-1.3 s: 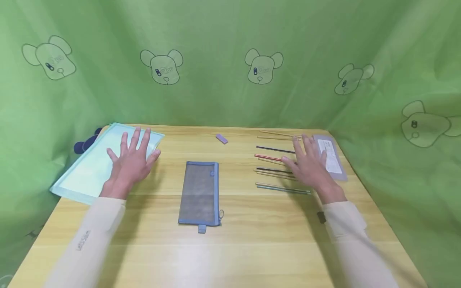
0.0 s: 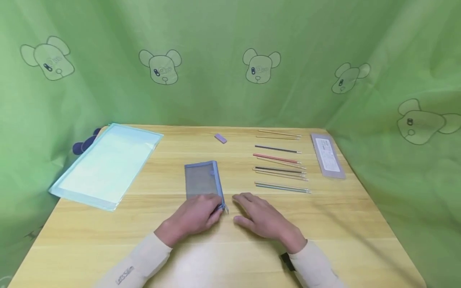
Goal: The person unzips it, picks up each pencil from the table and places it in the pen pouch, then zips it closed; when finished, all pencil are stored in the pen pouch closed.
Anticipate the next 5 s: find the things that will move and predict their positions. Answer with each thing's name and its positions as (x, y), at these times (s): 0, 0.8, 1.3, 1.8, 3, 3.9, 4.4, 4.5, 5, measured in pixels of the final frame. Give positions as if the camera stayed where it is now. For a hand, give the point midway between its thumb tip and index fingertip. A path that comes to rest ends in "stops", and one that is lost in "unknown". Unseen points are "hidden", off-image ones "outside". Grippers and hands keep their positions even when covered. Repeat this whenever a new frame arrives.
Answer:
blue mesh pen pouch: (204, 189) (223, 180) (222, 185) (222, 186) (210, 196) (213, 196) (214, 197) (213, 198) (210, 200)
left hand: (232, 210) (221, 184) (214, 180) (212, 184) (186, 192) (191, 200) (209, 192) (212, 190) (221, 187)
right hand: (245, 204) (230, 180) (222, 183) (224, 178) (265, 176) (262, 176) (261, 178) (260, 178) (256, 175)

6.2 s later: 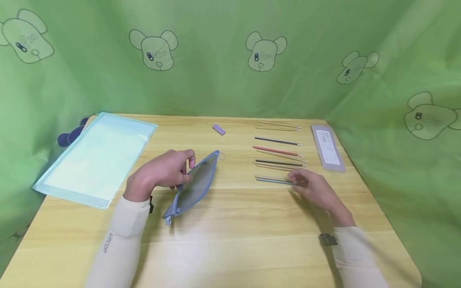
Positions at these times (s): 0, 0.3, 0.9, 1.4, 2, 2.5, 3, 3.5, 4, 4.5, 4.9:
blue mesh pen pouch: (193, 187) (193, 188) (192, 188) (193, 188) (194, 187) (196, 186) (200, 181) (203, 179) (211, 183) (217, 176) (210, 175)
teal pencil: (281, 182) (281, 181) (281, 183) (278, 189) (269, 190) (268, 193) (264, 192) (239, 182) (226, 173) (222, 172) hidden
left hand: (203, 175) (204, 175) (203, 175) (203, 174) (205, 175) (207, 174) (211, 169) (216, 165) (228, 172) (227, 166) (219, 165)
right hand: (300, 182) (300, 184) (300, 183) (291, 190) (280, 190) (278, 192) (274, 190) (249, 181) (236, 169) (233, 169) (259, 161)

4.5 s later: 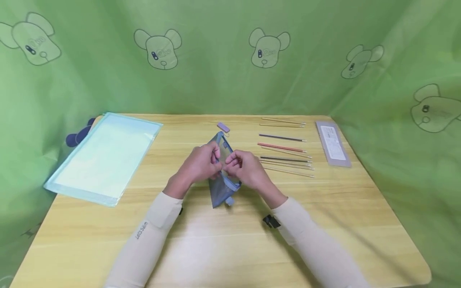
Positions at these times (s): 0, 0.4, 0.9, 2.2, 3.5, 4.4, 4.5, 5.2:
blue mesh pen pouch: (223, 173) (216, 173) (210, 174) stops
yellow pencil: (287, 172) (287, 172) (287, 172) (287, 172) (273, 180) (273, 180) (272, 180) (266, 174)
left hand: (232, 163) (224, 162) (222, 164) stops
right hand: (238, 166) (264, 157) (289, 157) (303, 171) (280, 181) (280, 180) (280, 180) (276, 176)

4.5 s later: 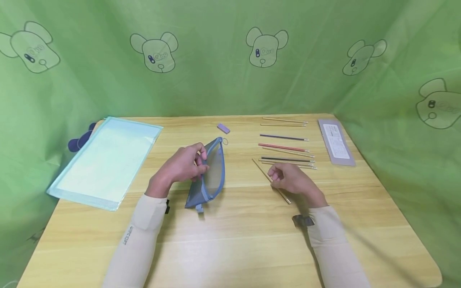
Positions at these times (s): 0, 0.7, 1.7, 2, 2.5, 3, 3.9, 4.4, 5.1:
yellow pencil: (272, 182) (265, 176) (237, 174) (228, 169) hidden hidden hidden hidden hidden
yellow pencil: (288, 166) (288, 166) (288, 166) (288, 166) (288, 166) (285, 166) (283, 166) (284, 169) (278, 174)
left hand: (218, 165) (218, 165) (223, 166) (228, 167) (220, 160) stops
right hand: (281, 181) (276, 177) (249, 173) (238, 165) (236, 160) (276, 159) (296, 165) (292, 168) (284, 171)

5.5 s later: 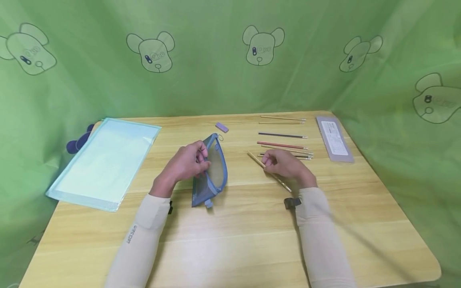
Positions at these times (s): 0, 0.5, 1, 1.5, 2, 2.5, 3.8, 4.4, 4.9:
blue mesh pen pouch: (210, 173) (211, 173) (213, 177) (217, 183) (218, 177) (217, 175) (208, 173) stops
yellow pencil: (270, 172) (252, 166) (239, 172) (231, 175) (227, 173) (227, 175) hidden hidden hidden
left hand: (220, 162) (221, 162) (227, 166) (234, 171) (229, 164) (228, 165) (218, 162) stops
right hand: (275, 167) (259, 160) (245, 164) (238, 164) (235, 165) (240, 176) (292, 157) (296, 158) (297, 161)

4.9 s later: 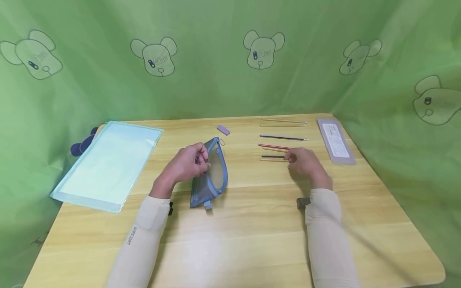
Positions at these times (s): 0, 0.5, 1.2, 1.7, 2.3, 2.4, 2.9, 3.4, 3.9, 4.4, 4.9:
blue mesh pen pouch: (210, 174) (210, 175) (210, 177) (210, 177) (212, 177) (212, 177) (216, 183) (216, 184) (220, 175) (223, 177) (218, 174)
yellow pencil: (284, 161) (285, 168) (274, 179) (264, 170) (245, 169) (241, 176) (233, 184) (230, 184) (224, 180) hidden hidden
left hand: (219, 164) (220, 164) (221, 165) (222, 166) (223, 166) (223, 166) (231, 171) (234, 172) (228, 164) (231, 167) (224, 164)
right hand: (298, 163) (300, 167) (283, 175) (275, 159) (255, 159) (251, 164) (241, 170) (237, 168) (239, 173) (239, 174) (273, 153)

